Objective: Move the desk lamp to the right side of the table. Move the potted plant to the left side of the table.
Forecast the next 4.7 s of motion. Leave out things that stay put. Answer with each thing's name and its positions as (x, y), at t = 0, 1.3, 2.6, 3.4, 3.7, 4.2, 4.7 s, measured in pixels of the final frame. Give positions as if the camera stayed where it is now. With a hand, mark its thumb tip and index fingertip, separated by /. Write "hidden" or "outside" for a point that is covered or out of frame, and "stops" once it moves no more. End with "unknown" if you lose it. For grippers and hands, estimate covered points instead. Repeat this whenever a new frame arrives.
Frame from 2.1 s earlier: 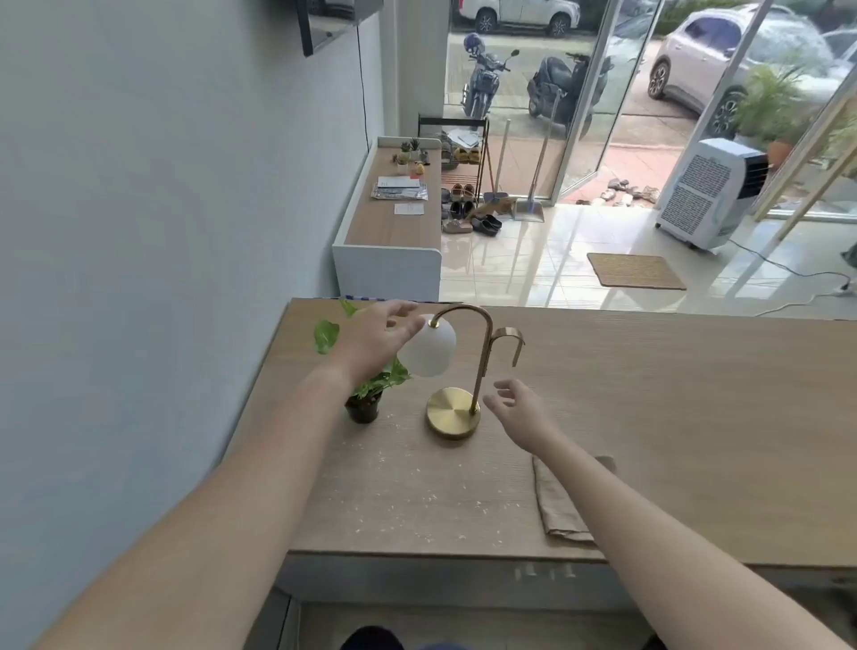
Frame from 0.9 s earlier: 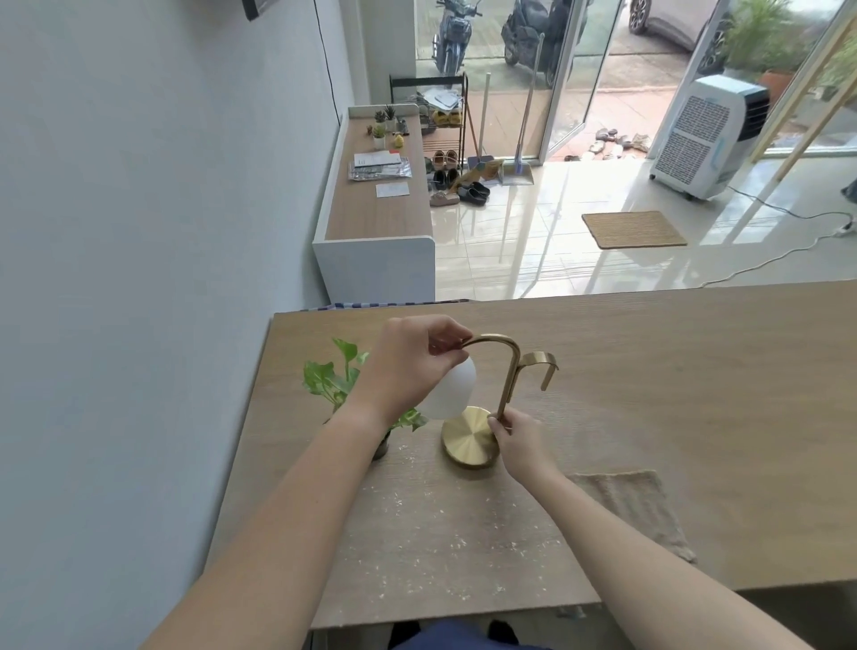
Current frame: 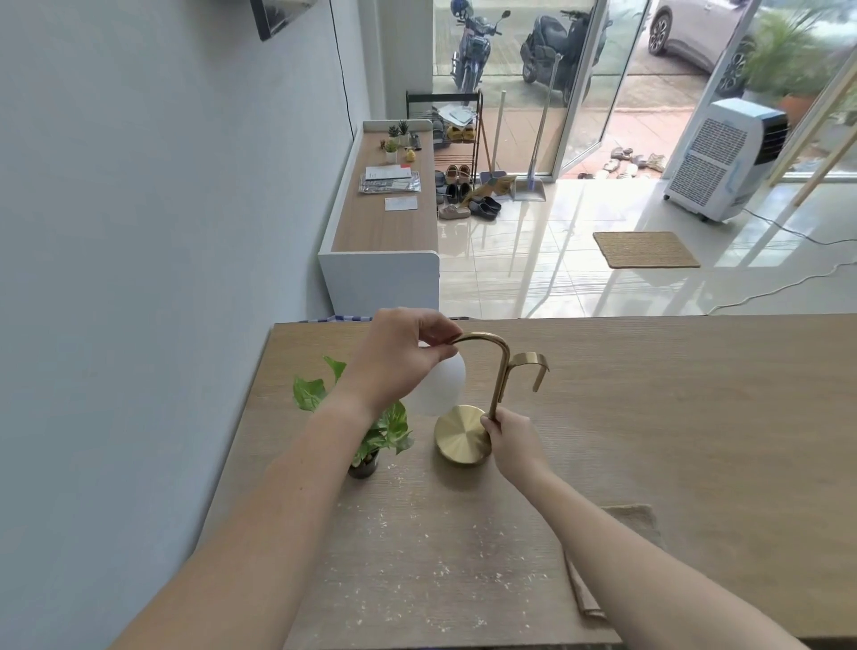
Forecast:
brass desk lamp with white shade: (498, 389) (483, 294) (486, 302) stops
leafy plant in black pot: (375, 432) (375, 432) (375, 432) (375, 432) (375, 432) (355, 421) (358, 381)
left hand: (453, 351)/(459, 335) (445, 251)/(450, 238) (395, 289)/(394, 283) (273, 449)/(312, 455) (291, 440)/(324, 444) (298, 428)/(332, 432) (296, 390)/(339, 396)
right hand: (488, 421)/(489, 439) (477, 326)/(476, 339) (481, 366)/(475, 370) (406, 441)/(391, 445) (392, 433)/(385, 443) (399, 438)/(385, 442) (410, 385)/(382, 400)

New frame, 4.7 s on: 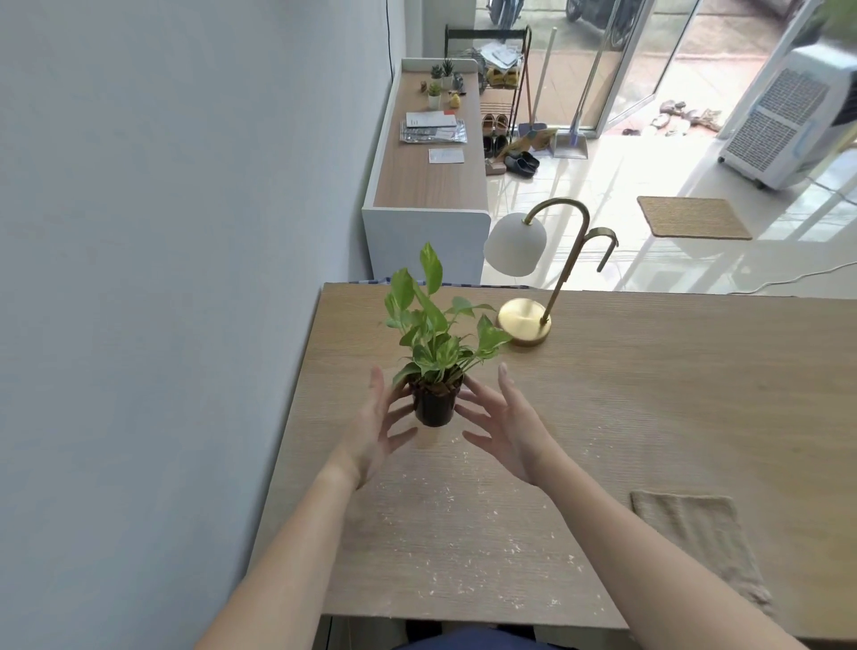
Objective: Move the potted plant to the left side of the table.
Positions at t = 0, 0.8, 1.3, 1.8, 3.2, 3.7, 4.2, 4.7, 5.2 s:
leafy plant in black pot: (435, 355) (455, 321) (461, 302) (456, 269) (442, 266) (443, 281) stops
left hand: (377, 364)/(414, 370) (403, 332)/(441, 336) (410, 307)/(448, 316) (403, 269)/(443, 287) (400, 268)/(428, 286) (402, 279)/(426, 295) (401, 344)/(404, 344) (374, 469)/(368, 450) (341, 518)/(324, 489)
right hand: (498, 364)/(458, 377) (530, 332)/(472, 344) (533, 312)/(476, 327) (512, 276)/(467, 294) (478, 276)/(459, 287) (477, 300)/(463, 304) (514, 353)/(504, 352) (596, 453)/(584, 449) (660, 540)/(655, 501)

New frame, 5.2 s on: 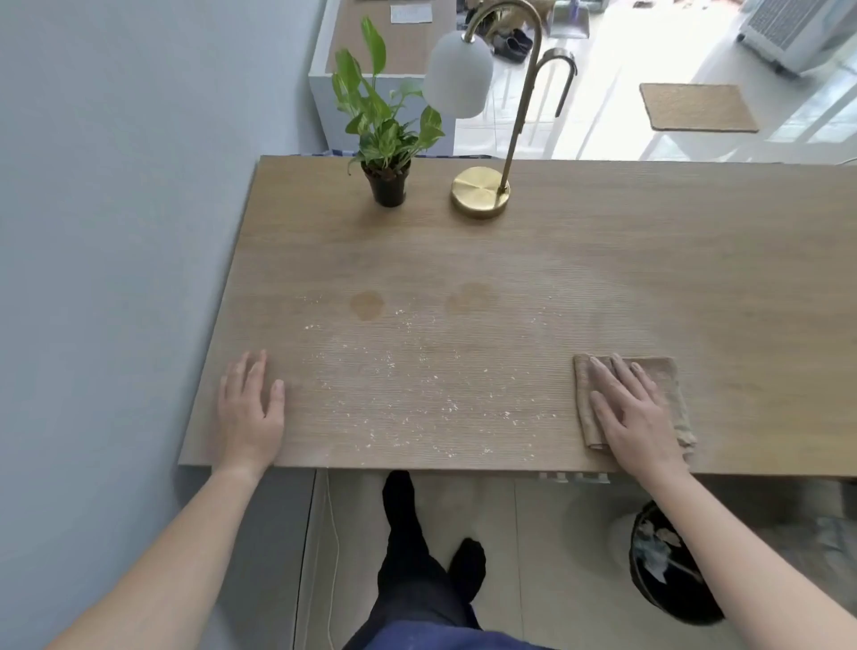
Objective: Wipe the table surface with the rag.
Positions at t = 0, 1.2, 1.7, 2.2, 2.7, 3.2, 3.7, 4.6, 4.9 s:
folded beige rag: (632, 402) (630, 366) (649, 322) (665, 330) (644, 341) (638, 360) (635, 366) (651, 376) (666, 402)
right hand: (595, 394)/(595, 361) (588, 354)/(593, 322) (607, 303)/(617, 280) (624, 308)/(636, 287) (602, 322)/(614, 297) (595, 342)/(605, 314) (593, 349)/(604, 322) (608, 355)/(620, 326) (625, 393)/(626, 357)

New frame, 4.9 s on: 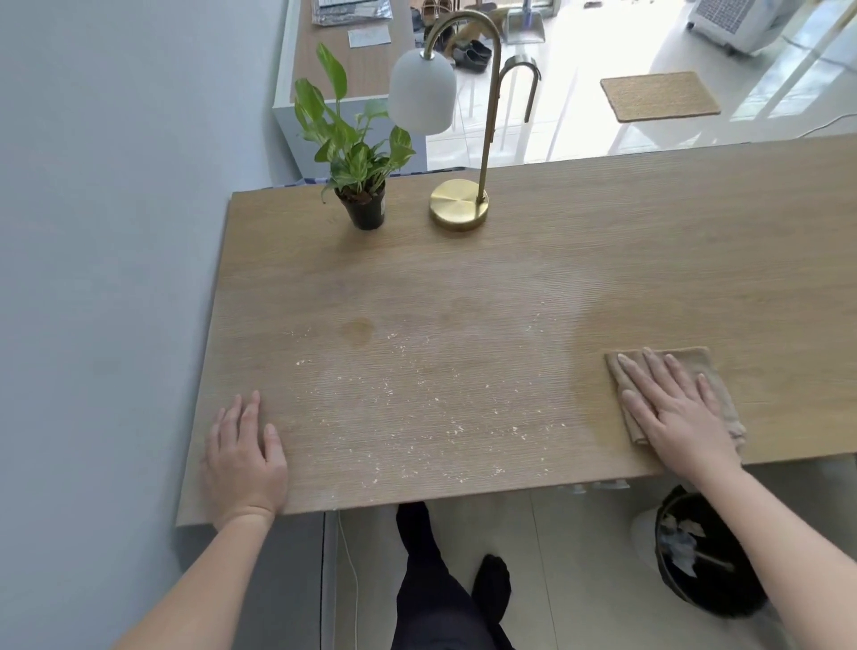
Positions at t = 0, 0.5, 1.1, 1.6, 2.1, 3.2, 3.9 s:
folded beige rag: (674, 398) (587, 306) (551, 304) (541, 282) (546, 270) (548, 309) (606, 323)
right hand: (631, 392)/(626, 355) (548, 300)/(544, 274) (515, 302)/(504, 281) (503, 274)/(501, 253) (506, 256)/(509, 237) (514, 311)/(502, 284) (568, 311)/(562, 288)

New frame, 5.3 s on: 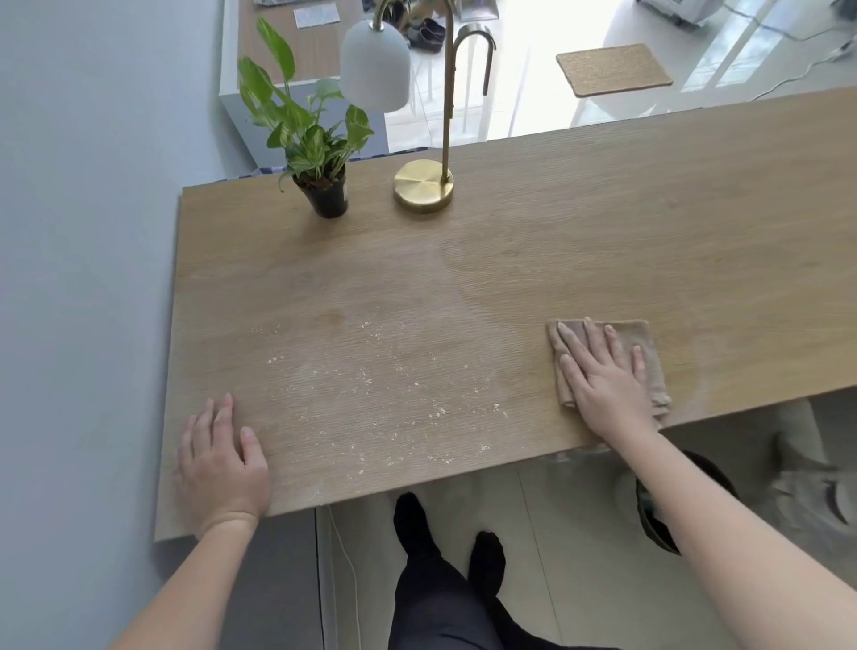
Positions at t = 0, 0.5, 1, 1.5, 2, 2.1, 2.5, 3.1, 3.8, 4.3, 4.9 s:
folded beige rag: (608, 369) (615, 394) (614, 396) (646, 398) (698, 396) (731, 370) (694, 368) (628, 344) (567, 321) (530, 341) (497, 383)
left hand: (243, 432)/(223, 403) (243, 431)/(224, 404) (378, 434)/(358, 395) (495, 429)/(460, 368) (504, 431)/(468, 367) (505, 431)/(468, 365) (505, 431)/(470, 364) (502, 427)/(466, 362) (360, 402)/(353, 397) (231, 422)/(223, 400) (214, 428)/(192, 404)
right hand: (566, 357)/(564, 324) (577, 395)/(567, 358) (572, 391)/(566, 354) (605, 394)/(597, 357) (656, 390)/(651, 354) (686, 353)/(688, 323) (650, 366)/(643, 332) (588, 344)/(579, 313) (527, 308)/(522, 285) (489, 332)/(488, 302) (461, 385)/(448, 352)

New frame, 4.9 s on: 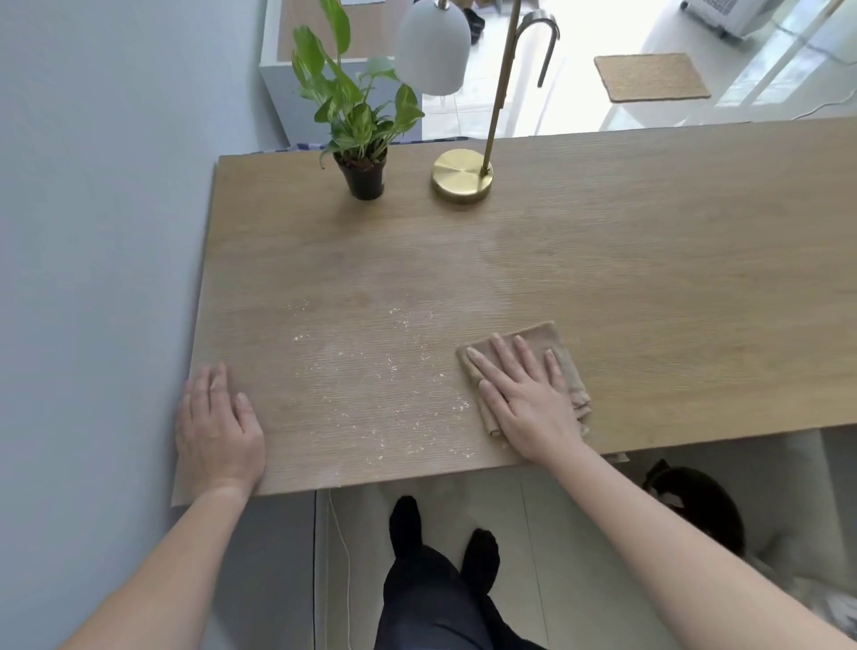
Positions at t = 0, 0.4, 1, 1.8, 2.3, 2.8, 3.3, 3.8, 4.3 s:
folded beige rag: (525, 381) (534, 382) (542, 410) (551, 336) (539, 298) (514, 253) (514, 242) (492, 256) (485, 256)
right hand: (488, 379)/(477, 345) (494, 367)/(496, 333) (501, 416)/(496, 376) (508, 320)/(516, 289) (496, 287)/(502, 259) (475, 237)/(483, 214) (472, 225)/(483, 204) (452, 240)/(455, 219) (446, 241)/(448, 219)

